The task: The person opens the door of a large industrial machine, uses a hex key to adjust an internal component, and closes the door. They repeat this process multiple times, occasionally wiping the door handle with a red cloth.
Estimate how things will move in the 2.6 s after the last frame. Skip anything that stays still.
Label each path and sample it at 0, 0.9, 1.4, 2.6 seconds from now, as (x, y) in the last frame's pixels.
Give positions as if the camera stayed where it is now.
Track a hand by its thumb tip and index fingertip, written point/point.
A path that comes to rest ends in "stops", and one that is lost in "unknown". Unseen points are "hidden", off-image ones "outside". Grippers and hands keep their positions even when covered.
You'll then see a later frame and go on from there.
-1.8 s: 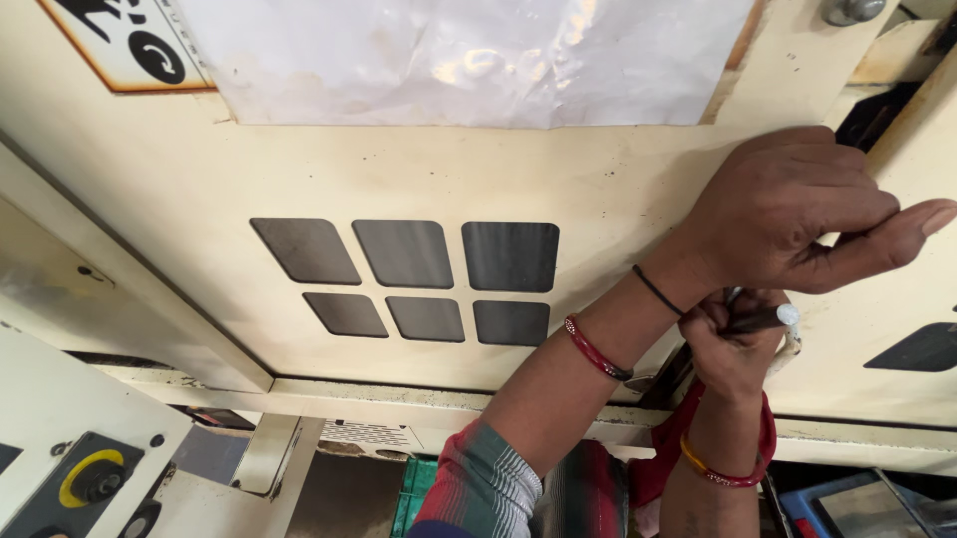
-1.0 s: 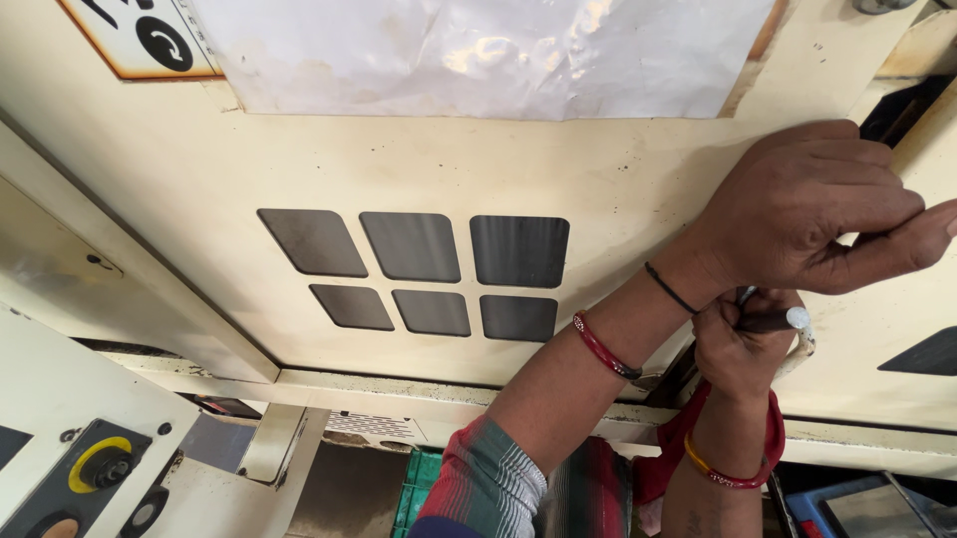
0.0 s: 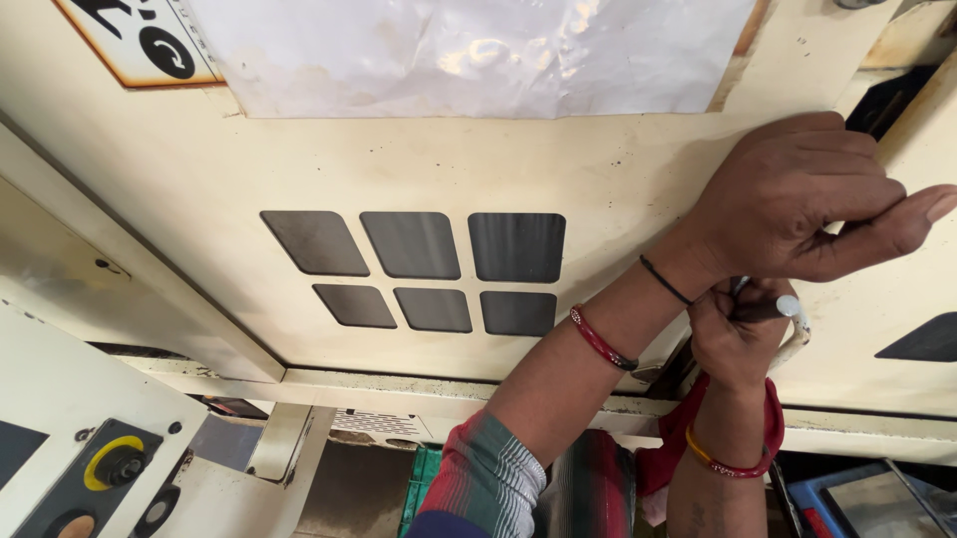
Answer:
left hand: (955, 211)/(879, 234) outside/(840, 246) (950, 228)/(833, 259) (955, 194)/(834, 235)
right hand: (691, 280)/(717, 278) (717, 286)/(733, 276) (718, 292)/(732, 284) (694, 277)/(703, 287)

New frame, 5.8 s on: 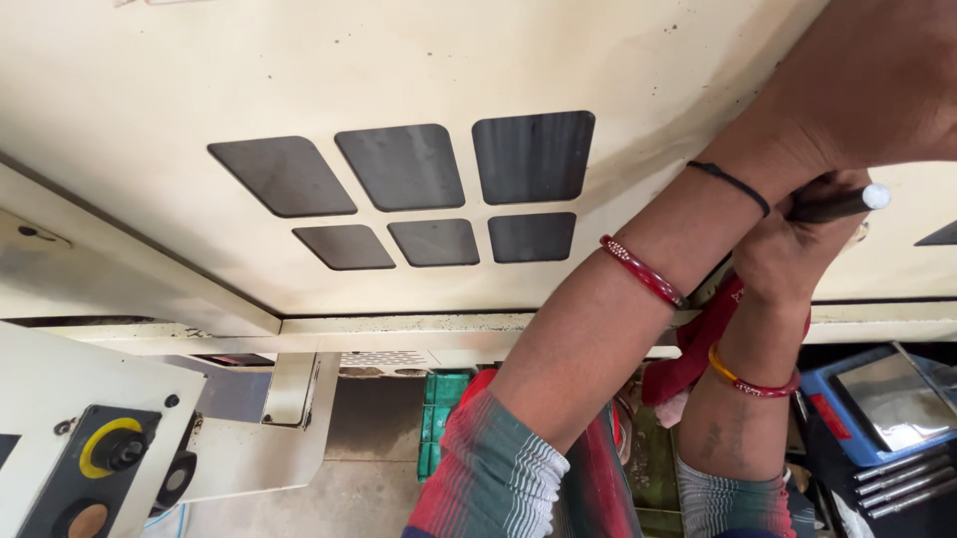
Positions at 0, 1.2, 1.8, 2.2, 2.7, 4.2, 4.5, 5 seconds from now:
short steel rod: (834, 205) (821, 203) (820, 190) stops
right hand: (777, 165)/(793, 178) (767, 182)/(783, 181) (755, 161)/(782, 177) stops

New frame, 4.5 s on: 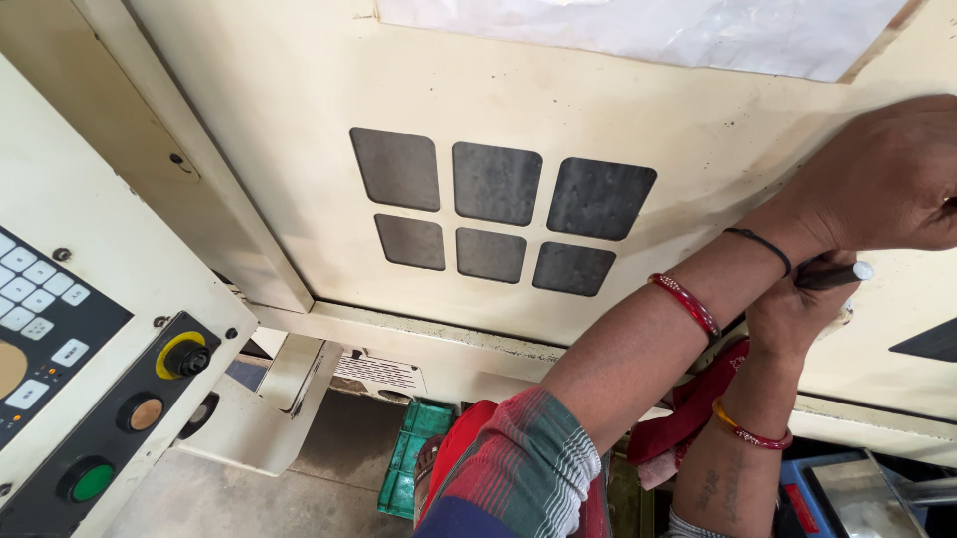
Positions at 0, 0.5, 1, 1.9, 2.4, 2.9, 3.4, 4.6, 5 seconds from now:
left hand: outside/(934, 194) outside/(936, 194) outside/(939, 194) outside/(943, 195) outside/(951, 194) outside outside outside outside

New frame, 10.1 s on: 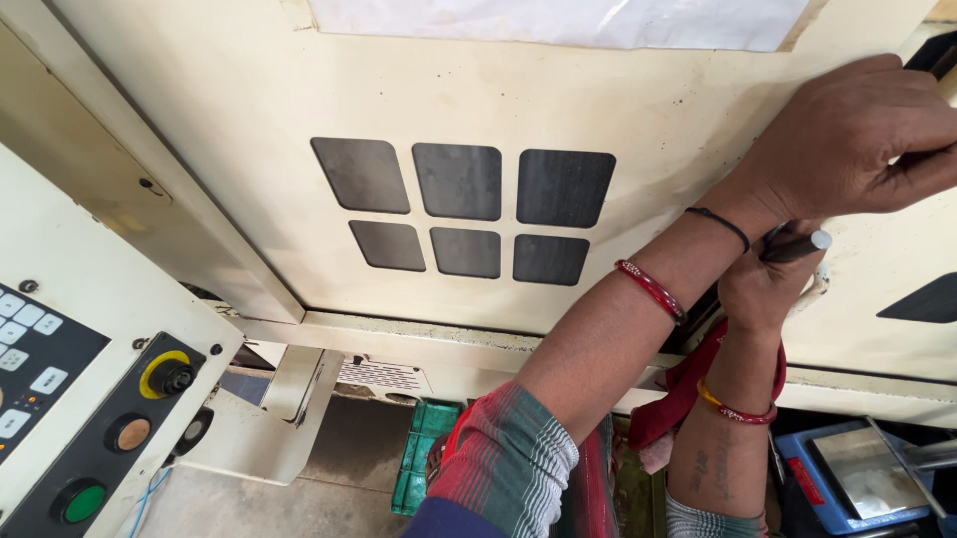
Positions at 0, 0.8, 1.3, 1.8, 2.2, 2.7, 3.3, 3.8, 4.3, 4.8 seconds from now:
left hand: outside/(911, 164) outside/(923, 163) outside/(921, 161) outside/(922, 162) outside/(929, 162) outside/(934, 159) outside/(941, 160) outside/(926, 162) outside/(938, 158) outside/(949, 158)

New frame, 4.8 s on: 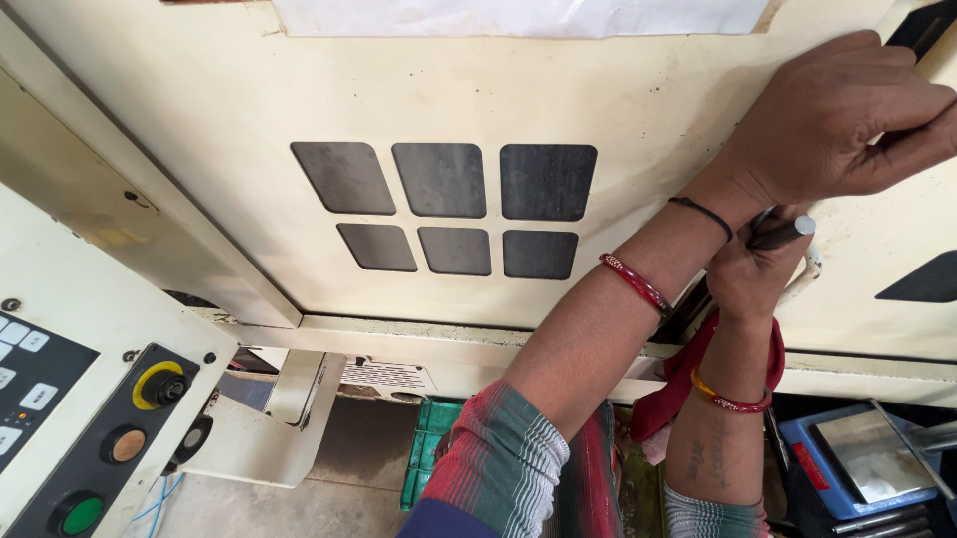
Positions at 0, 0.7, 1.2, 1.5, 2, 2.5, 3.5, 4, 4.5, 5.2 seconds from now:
cream sliding machine door with six windows: (489, 115) (489, 115) (489, 115) (489, 115) (489, 115) (489, 115) (489, 115) (489, 115) (501, 123) (366, 115)
short steel rod: (778, 233) (777, 234) (777, 234) (778, 235) (780, 236) (780, 239) (780, 239) (776, 242) (791, 244) (687, 281)
left hand: outside/(928, 135) outside/(925, 133) outside/(930, 132) outside/(927, 132) outside/(929, 134) outside/(918, 138) outside/(907, 139) outside/(929, 152) outside/(888, 168) (814, 114)/(745, 157)
right hand: (734, 206)/(747, 193) (732, 204)/(746, 203) (730, 206)/(748, 193) (728, 205)/(749, 195) (731, 203)/(750, 209) (730, 205)/(753, 189) (732, 210)/(754, 197) (737, 209)/(744, 209) (766, 216)/(762, 218) (720, 237)/(700, 247)

